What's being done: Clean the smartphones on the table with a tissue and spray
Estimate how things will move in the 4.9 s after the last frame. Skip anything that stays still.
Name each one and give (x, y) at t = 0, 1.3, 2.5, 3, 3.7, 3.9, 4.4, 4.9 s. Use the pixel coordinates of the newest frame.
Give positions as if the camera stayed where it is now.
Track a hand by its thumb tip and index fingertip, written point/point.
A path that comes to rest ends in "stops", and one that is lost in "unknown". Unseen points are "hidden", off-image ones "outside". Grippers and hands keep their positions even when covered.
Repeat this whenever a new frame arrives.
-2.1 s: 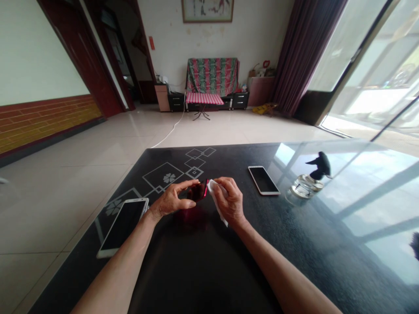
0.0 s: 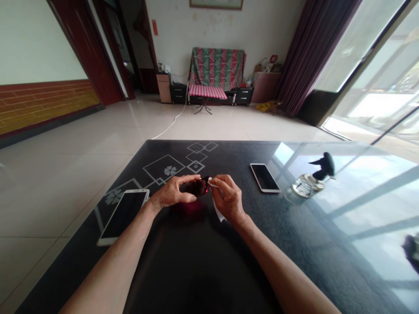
red-edged black smartphone: (195, 188) (195, 187) (196, 188) (197, 190) (194, 187) (194, 188) (201, 199) (199, 192)
white tissue: (218, 210) (216, 213) (217, 214) (217, 213) (216, 212) (216, 211) (227, 208) (231, 210)
left hand: (194, 198)/(200, 177) (194, 198)/(199, 177) (195, 199)/(201, 178) (194, 200)/(201, 180) (192, 197)/(200, 177) (192, 198)/(200, 178) (197, 209)/(207, 188) (201, 202)/(201, 184)
right hand: (214, 186)/(208, 184) (214, 188)/(209, 186) (215, 188)/(211, 186) (216, 189)/(211, 186) (214, 188)/(209, 186) (215, 189)/(209, 186) (223, 182)/(220, 180) (220, 184)/(216, 182)

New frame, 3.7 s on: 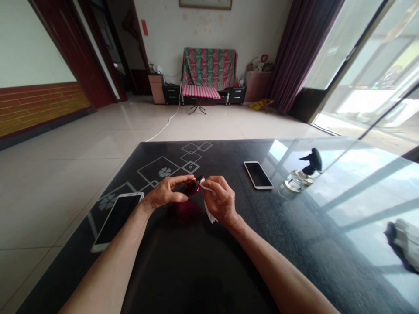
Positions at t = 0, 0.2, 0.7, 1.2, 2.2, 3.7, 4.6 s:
red-edged black smartphone: (188, 188) (188, 189) (196, 199) (194, 192) (190, 213) (200, 194) (197, 188)
white tissue: (209, 211) (210, 210) (221, 206) (226, 208) (230, 205) (223, 197) (223, 207)
left hand: (186, 198)/(194, 177) (187, 199)/(194, 178) (193, 209)/(201, 188) (196, 201)/(195, 184) (176, 210)/(202, 200) (198, 206)/(204, 184) (196, 198)/(200, 179)
right hand: (207, 188)/(202, 186) (208, 188)/(202, 185) (217, 181)/(214, 179) (213, 183)/(210, 182) (213, 184)/(209, 183) (218, 181)/(217, 181) (214, 185)/(212, 184)

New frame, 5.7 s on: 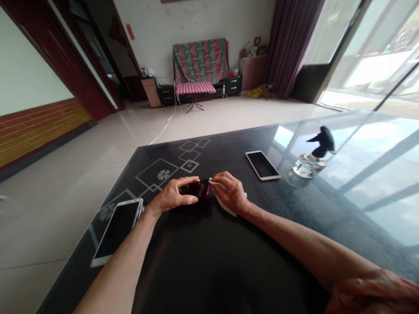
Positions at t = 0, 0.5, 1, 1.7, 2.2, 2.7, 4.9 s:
red-edged black smartphone: (196, 189) (196, 190) (197, 190) (196, 188) (196, 189) (197, 190) (187, 197)
white tissue: (225, 206) (225, 207) (225, 206) (226, 205) (229, 208) (229, 208) (247, 204)
left hand: (196, 198)/(199, 179) (195, 199)/(200, 179) (195, 198)/(199, 179) (195, 197)/(198, 178) (194, 199)/(198, 179) (196, 200)/(199, 180) (181, 199)/(179, 193)
right hand: (213, 184)/(210, 184) (214, 184)/(211, 183) (214, 186)/(210, 185) (215, 182)/(215, 183) (214, 186)/(211, 187) (213, 187)/(210, 188) (193, 208)/(196, 188)

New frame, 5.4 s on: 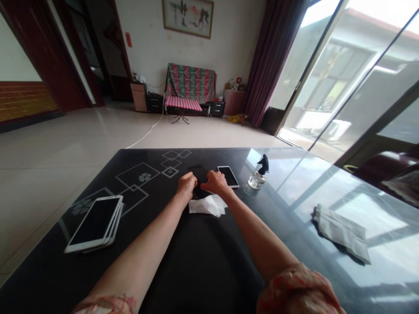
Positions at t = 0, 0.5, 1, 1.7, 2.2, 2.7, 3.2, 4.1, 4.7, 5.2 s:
red-edged black smartphone: (198, 175) (227, 173) stops
white smartphone: (95, 222) (95, 222) (95, 222) (95, 222) (100, 215) (106, 216) (110, 215) (104, 219) (154, 205) (173, 198)
left hand: (197, 179)/(195, 174) (224, 174)/(222, 169) (223, 175)/(223, 172) (181, 205)/(187, 195) (106, 222)/(96, 206) (114, 226)/(90, 215) (113, 228)/(89, 216) (104, 233)/(87, 219) (155, 216)/(145, 202) (176, 208)/(166, 194)
right hand: (203, 186)/(208, 179) (226, 182)/(233, 180) (224, 183)/(231, 181) (200, 198)/(200, 196) (149, 216)/(142, 213) (136, 203)/(128, 196) (131, 203)/(124, 192) (132, 201)/(122, 196) (173, 193)/(165, 188) (193, 189)/(186, 182)

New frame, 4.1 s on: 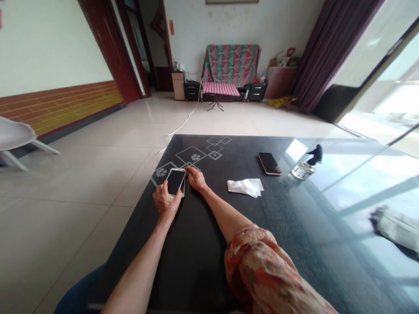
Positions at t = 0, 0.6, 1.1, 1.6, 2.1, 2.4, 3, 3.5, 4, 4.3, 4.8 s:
white tissue: (246, 187) (246, 187) (246, 187) (256, 185) (249, 180) (244, 179) (247, 179) (248, 179) (245, 176) (243, 173) (243, 173)
white smartphone: (175, 182) (206, 179) (219, 176) (221, 177) stops
left hand: (178, 190)/(168, 180) (208, 186)/(202, 175) (223, 183)/(215, 172) (225, 185)/(217, 173) (227, 188)/(218, 175) (226, 186)/(217, 174) (221, 189)/(218, 174) (222, 189)/(216, 172) stops
right hand: (191, 174)/(184, 169) (221, 172)/(214, 167) (237, 170)/(231, 165) (242, 185)/(240, 179) (237, 175)/(234, 173) (224, 177)/(224, 173) (228, 178)/(225, 175) (227, 176)/(223, 176) (221, 177)/(219, 177) (220, 171)/(218, 171) (220, 172)/(217, 173)

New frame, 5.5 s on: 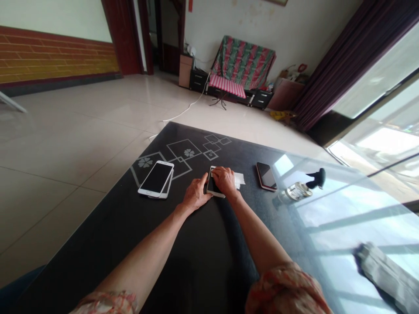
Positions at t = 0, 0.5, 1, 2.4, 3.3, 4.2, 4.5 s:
white tissue: (238, 180) (238, 184) (238, 191) (240, 177) (242, 194) (243, 197) (243, 182)
left hand: (211, 194)/(209, 174) (211, 194)/(208, 173) (210, 192)/(209, 173) (214, 194)/(212, 187) stops
right hand: (213, 173)/(210, 173) (212, 176)/(209, 178) (211, 185)/(208, 185) (217, 169)/(215, 168) (213, 185)/(209, 184) (215, 189)/(211, 188) (219, 173)/(216, 173)

